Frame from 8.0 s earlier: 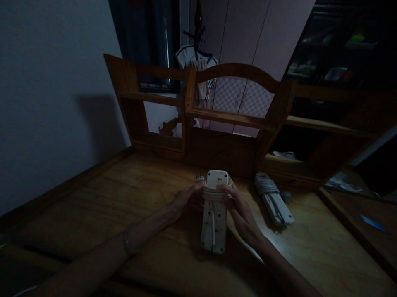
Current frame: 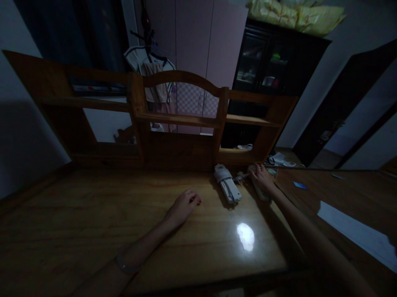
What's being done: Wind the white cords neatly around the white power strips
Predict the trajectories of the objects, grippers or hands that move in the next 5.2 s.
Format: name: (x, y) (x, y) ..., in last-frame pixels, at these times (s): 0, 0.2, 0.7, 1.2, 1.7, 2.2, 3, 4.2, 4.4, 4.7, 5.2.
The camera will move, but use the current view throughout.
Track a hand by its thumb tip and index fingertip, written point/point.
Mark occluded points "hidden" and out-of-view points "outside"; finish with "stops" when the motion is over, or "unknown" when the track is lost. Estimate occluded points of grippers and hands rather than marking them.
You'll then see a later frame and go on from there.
left hand: (200, 196)/(201, 204) (199, 196)/(201, 204) (200, 198)/(201, 204) (200, 197)/(200, 204) (197, 194)/(195, 198) (195, 205)/(198, 205) (192, 201)/(197, 198) (192, 204)/(199, 199) (192, 204)/(198, 200) (191, 196)/(194, 199) (191, 196)/(190, 204)
right hand: (252, 171)/(255, 164) (251, 171)/(254, 165) (250, 173)/(253, 165) (252, 167)/(255, 159) (209, 209)/(207, 210) (205, 206)/(203, 208) (205, 208)/(197, 201) (203, 206)/(197, 202) (202, 209)/(196, 204) (202, 213)/(197, 216) (234, 183)/(239, 171)

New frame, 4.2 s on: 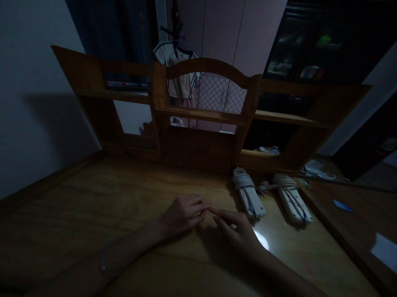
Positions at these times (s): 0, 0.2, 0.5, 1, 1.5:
left hand: (205, 213)/(213, 208) (205, 212)/(212, 209) (204, 203)/(207, 206) (204, 202)/(202, 211) (205, 205)/(203, 214)
right hand: (217, 219)/(210, 211) (215, 222)/(208, 214) (216, 228)/(209, 229) (258, 196)/(265, 181) (246, 199)/(258, 199)

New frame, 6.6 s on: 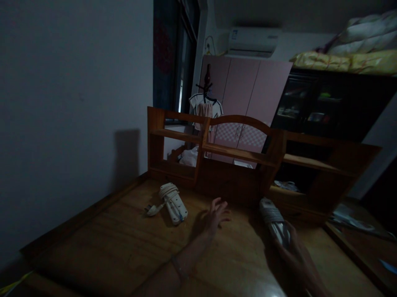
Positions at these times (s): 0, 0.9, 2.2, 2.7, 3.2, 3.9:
long white power strip with cord: (276, 224) (228, 210) hidden (146, 210) (138, 210) (138, 210)
right hand: (278, 238)/(283, 221) (234, 229)/(237, 203) (262, 232)/(257, 235) (259, 233)/(252, 232) (258, 235)/(252, 229) (269, 224)/(274, 232)

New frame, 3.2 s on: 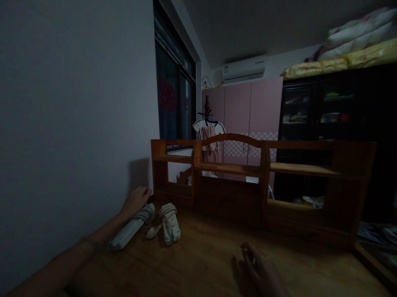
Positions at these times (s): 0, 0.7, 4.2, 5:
short white power strip with cord: (170, 224) (170, 224) (188, 206) (231, 235)
left hand: (156, 190)/(156, 193) (228, 232)/(230, 237) (193, 209)/(186, 199) (224, 247)/(231, 234)
right hand: (244, 255)/(241, 250) (261, 243)/(269, 253) (274, 241)/(279, 257) unknown

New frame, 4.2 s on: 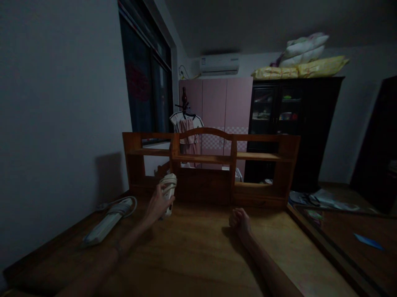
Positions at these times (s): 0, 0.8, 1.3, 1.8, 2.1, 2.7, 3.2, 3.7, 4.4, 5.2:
short white power strip with cord: (167, 194) (203, 207) (194, 199) (195, 201) (193, 197) (192, 198) (196, 210) (189, 211) (186, 202) (187, 218)
left hand: (173, 195)/(166, 188) (200, 221)/(205, 210) (196, 213)/(191, 201) (196, 213)/(193, 199) (191, 215)/(192, 198) (200, 216)/(193, 195) (193, 205)/(201, 204) (191, 210)/(201, 217) (185, 202)/(193, 204) (186, 218)/(194, 231)

